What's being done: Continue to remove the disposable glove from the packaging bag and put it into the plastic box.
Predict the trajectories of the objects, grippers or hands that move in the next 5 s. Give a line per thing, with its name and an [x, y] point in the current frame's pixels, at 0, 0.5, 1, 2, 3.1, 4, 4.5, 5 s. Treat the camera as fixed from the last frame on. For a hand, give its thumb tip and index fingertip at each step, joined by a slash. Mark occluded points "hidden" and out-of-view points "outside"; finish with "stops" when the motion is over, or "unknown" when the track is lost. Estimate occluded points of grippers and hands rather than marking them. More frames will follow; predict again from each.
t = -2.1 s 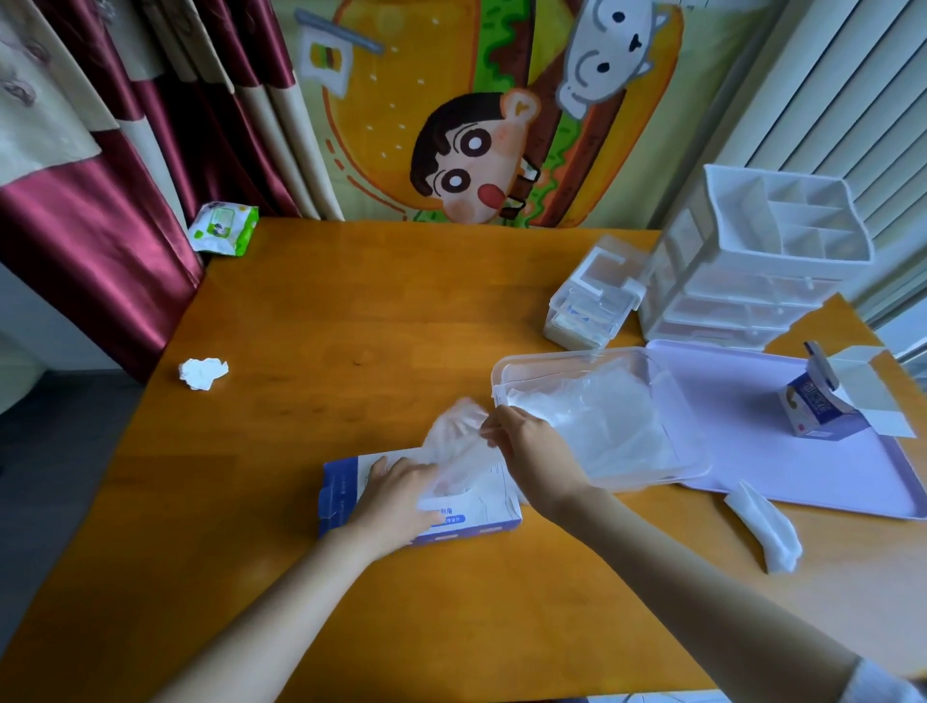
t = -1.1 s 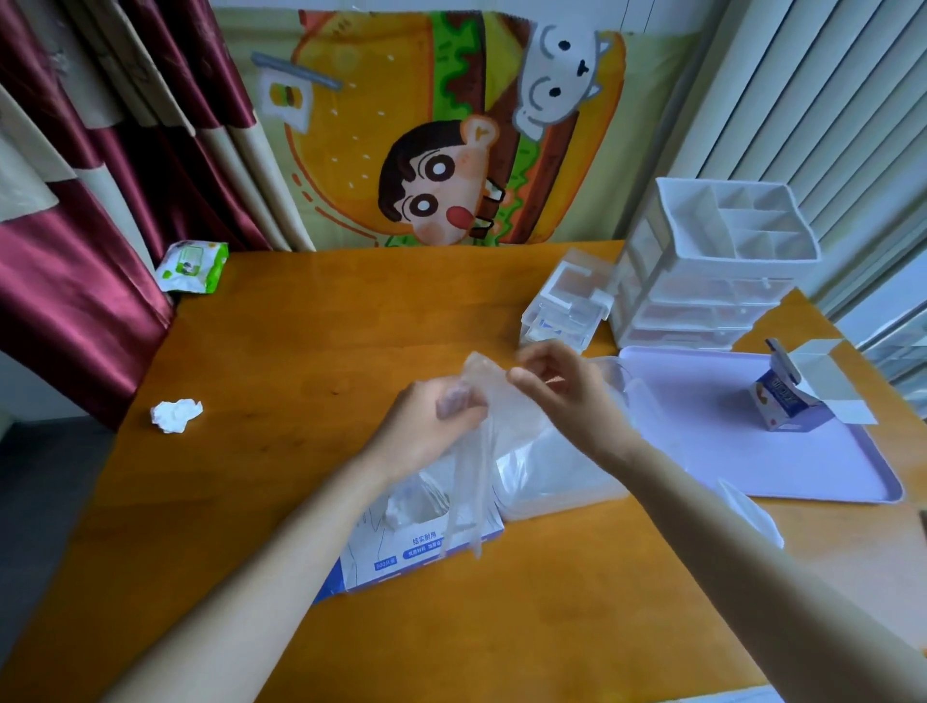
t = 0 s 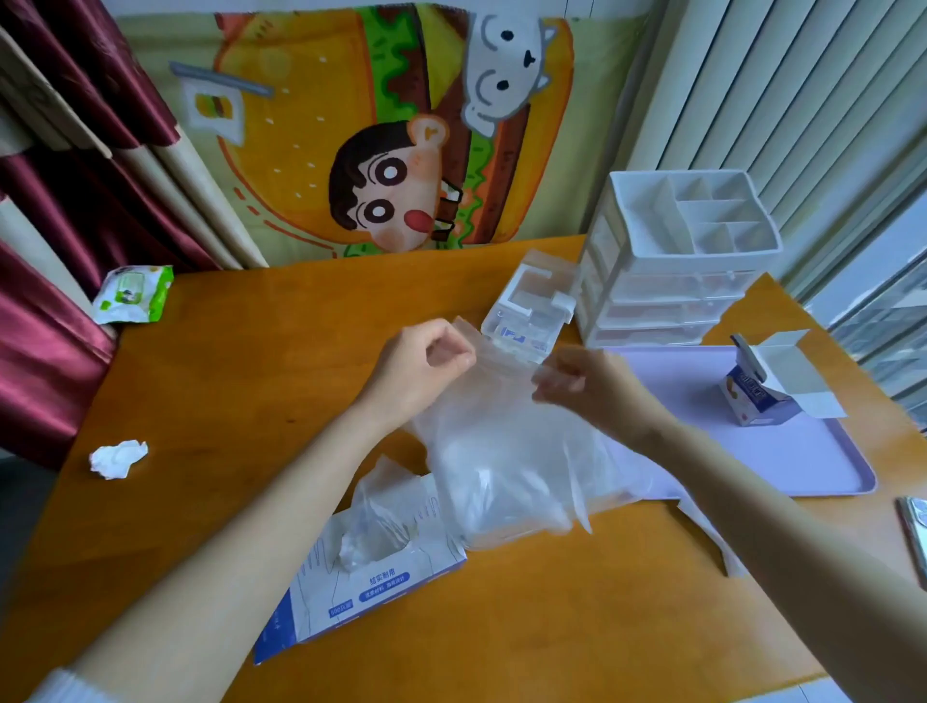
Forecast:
blue and white glove carton: [365, 562] [365, 562] [365, 562] [365, 562] [347, 575] [366, 556] stops
clear disposable glove: [507, 442] [531, 394] [522, 435] [520, 446] [529, 450] hidden hidden hidden
clear disposable glove: [377, 515] [377, 515] [377, 515] [377, 515] [386, 506] [477, 480] [505, 474] [541, 419]
left hand: [473, 351]/[471, 353] [488, 448]/[493, 448] [468, 481]/[489, 482] [483, 484]/[490, 450] [379, 569]/[361, 502] [458, 484]/[447, 392] [456, 424]/[451, 422] [490, 428]/[507, 427]
right hand: [533, 393]/[548, 389] [588, 438]/[560, 432] [530, 482]/[527, 467] [538, 444]/[527, 427] [402, 498]/[399, 488] [457, 490]/[469, 492] [520, 450]/[548, 445] [587, 396]/[571, 407]

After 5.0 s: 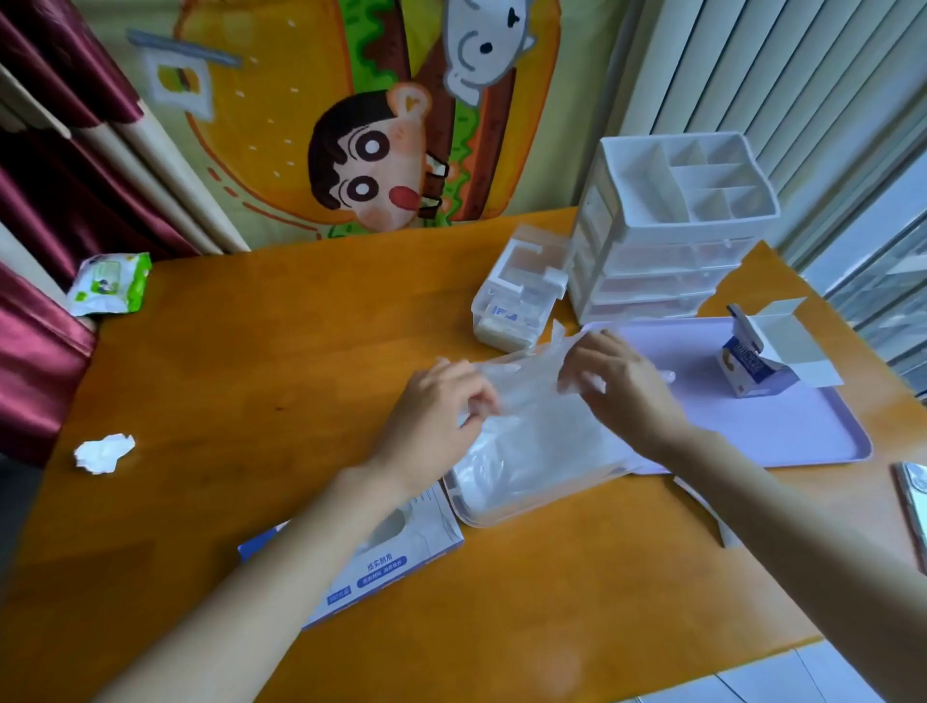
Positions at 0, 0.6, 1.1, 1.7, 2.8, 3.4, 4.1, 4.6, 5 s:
blue and white glove carton: [374, 551] [374, 551] [374, 551] [374, 551] [342, 548] [345, 546] [358, 546] stops
clear disposable glove: [533, 399] [527, 430] [520, 431] [522, 429] [522, 429] [522, 429] hidden hidden hidden
clear disposable glove: hidden hidden hidden hidden [357, 539] [358, 533] [442, 458] [435, 484] [468, 472]
left hand: [480, 410]/[498, 408] [488, 428]/[509, 407] [472, 476]/[487, 430] [460, 398]/[478, 376] [366, 569]/[354, 503] [364, 569]/[354, 500] [346, 469]/[351, 448] [431, 425]/[434, 419] [423, 453]/[402, 430]
right hand: [580, 374]/[564, 385] [534, 413]/[522, 399] [546, 457]/[524, 405] [521, 424]/[506, 411] [383, 531]/[389, 538] [390, 490]/[390, 496] [463, 395]/[479, 400] [448, 424]/[466, 419] [492, 427]/[501, 397]

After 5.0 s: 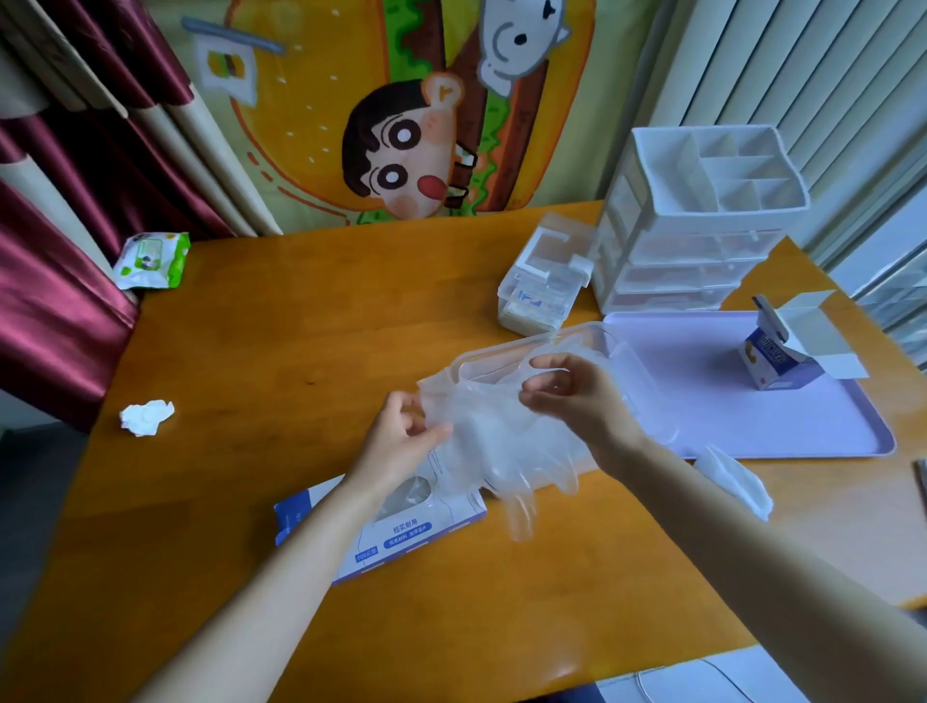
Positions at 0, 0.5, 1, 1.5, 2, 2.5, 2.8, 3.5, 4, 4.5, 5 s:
clear disposable glove: [500, 435] [521, 450] [528, 400] [563, 287] [552, 377] [548, 404] [544, 407] [556, 402] stops
clear disposable glove: hidden hidden hidden hidden hidden hidden hidden hidden [390, 503] [390, 498] [402, 463]
left hand: [454, 421]/[434, 400] [514, 399]/[522, 402] [491, 378]/[496, 361] [488, 333]/[488, 331] [474, 385]/[509, 384] [514, 445]/[517, 406] [500, 461]/[522, 405] [466, 398]/[479, 369] [399, 530]/[382, 463] stops
right hand: [521, 398]/[531, 369] [522, 400]/[514, 380] [559, 381]/[552, 379] [614, 339]/[591, 333] [552, 437]/[537, 412] [559, 434]/[549, 398] [570, 442]/[550, 389] [504, 399]/[488, 378] [422, 498]/[403, 480] [413, 483]/[408, 487] [406, 463]/[426, 438]

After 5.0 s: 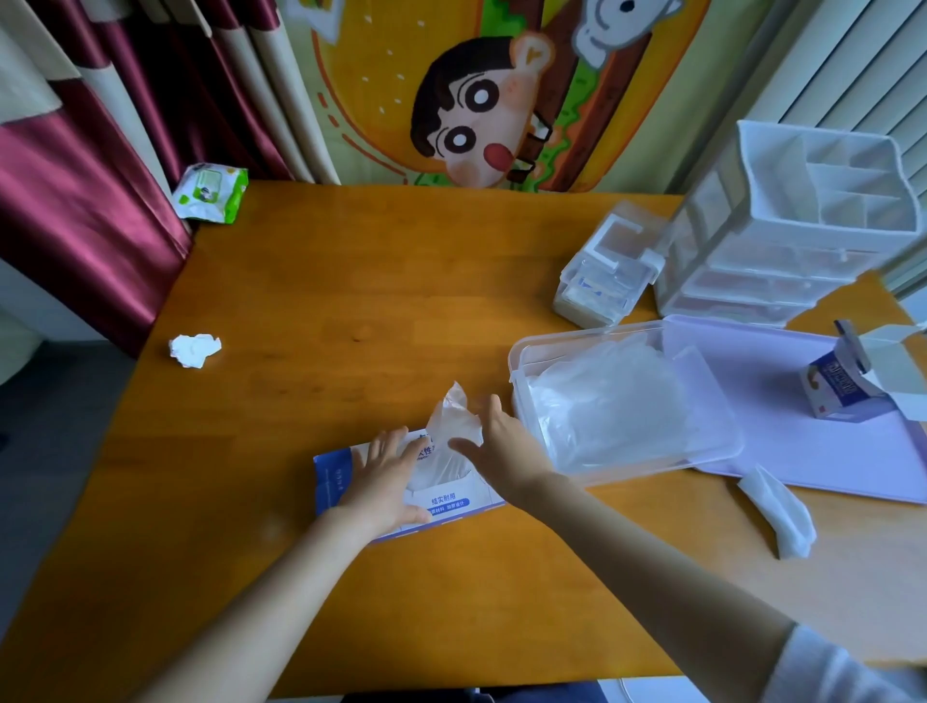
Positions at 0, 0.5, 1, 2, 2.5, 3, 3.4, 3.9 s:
clear disposable glove: [449, 435] [485, 413] [516, 442] [654, 436] [673, 421] [670, 386] [675, 320] [612, 390]
left hand: [435, 505]/[429, 429] [434, 503]/[429, 425] [516, 413]/[512, 422] [626, 410]/[611, 411] [620, 362]/[619, 375] [631, 310]/[638, 311] [590, 362]/[598, 365] [545, 401]/[561, 407]
right hand: [454, 436]/[475, 414] [525, 383]/[544, 396] [519, 447]/[537, 447] [654, 430]/[654, 386] [660, 402]/[665, 387] [686, 352]/[709, 346] [712, 371]/[699, 366] [624, 445]/[606, 422]

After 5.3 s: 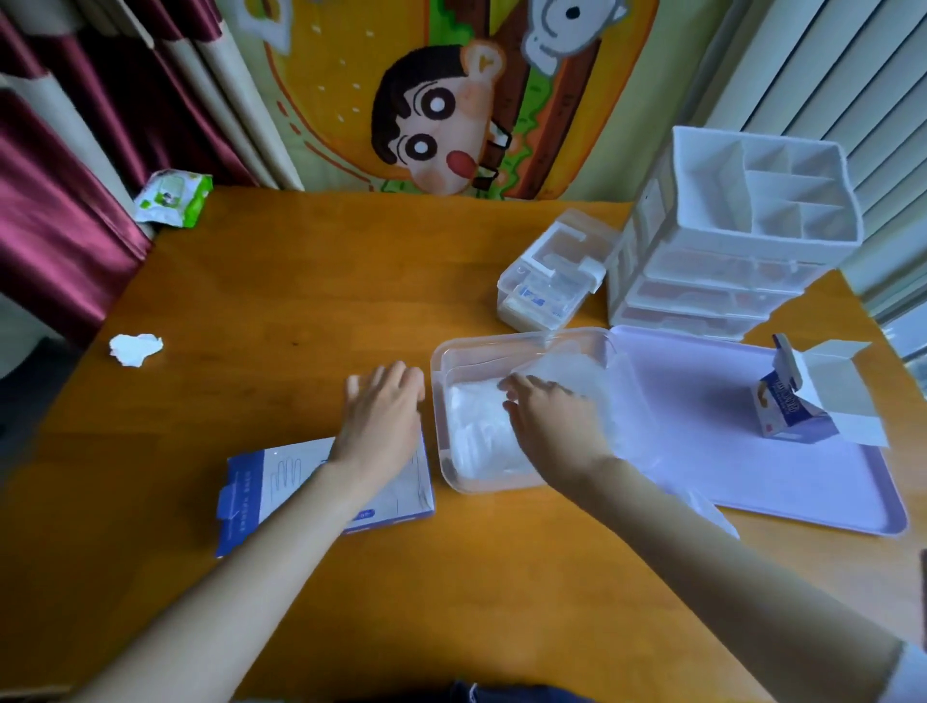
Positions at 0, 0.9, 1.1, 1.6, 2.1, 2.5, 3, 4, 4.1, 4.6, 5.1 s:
blue and white glove carton: [322, 490] [353, 525] [355, 524] [359, 527] stops
clear disposable glove: hidden [365, 515] [366, 514] [382, 490] [437, 417] [455, 455] [511, 437] [595, 276] [589, 278] [530, 396] [528, 409]
left hand: [410, 397]/[426, 387] [373, 540]/[359, 469] [373, 540]/[358, 468] [375, 540]/[357, 465] [351, 469]/[353, 424] [469, 414]/[459, 391] [454, 423]/[447, 383] [538, 256]/[535, 257] [516, 316]/[517, 316] [465, 416]/[477, 426] [487, 435]/[504, 400]
right hand: [512, 398]/[503, 380] [392, 503]/[383, 501] [397, 497]/[390, 497] [430, 448]/[423, 454] [488, 362]/[482, 368] [470, 385]/[471, 344] [531, 395]/[538, 410] [662, 277]/[658, 268] [646, 325]/[628, 316] [545, 445]/[539, 432] [539, 429]/[527, 384]

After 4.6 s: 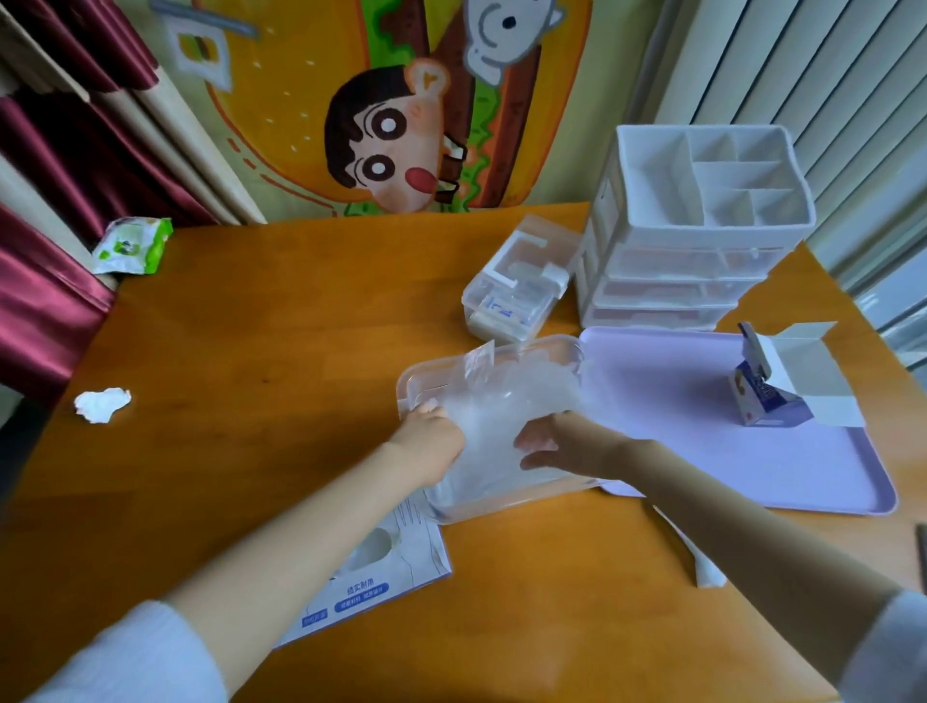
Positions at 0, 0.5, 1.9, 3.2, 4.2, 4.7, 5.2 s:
blue and white glove carton: [355, 568] [355, 568] [336, 566] [337, 586] [334, 598] [342, 599] [337, 612]
clear disposable glove: [500, 413] [502, 425] [499, 435] [499, 435] [499, 435] hidden hidden
clear disposable glove: hidden hidden hidden [356, 567] [359, 559] [385, 446] [449, 473]
left hand: [435, 440]/[451, 448] [463, 455]/[478, 417] [350, 531]/[344, 499] [379, 605]/[355, 520] [378, 604]/[348, 519] [371, 609]/[351, 522] [448, 431]/[446, 409]
right hand: [520, 462]/[514, 448] [516, 443]/[500, 398] [434, 561]/[390, 555] [368, 560]/[366, 542] [371, 508]/[377, 507] [434, 372]/[443, 379] [428, 400]/[441, 397]

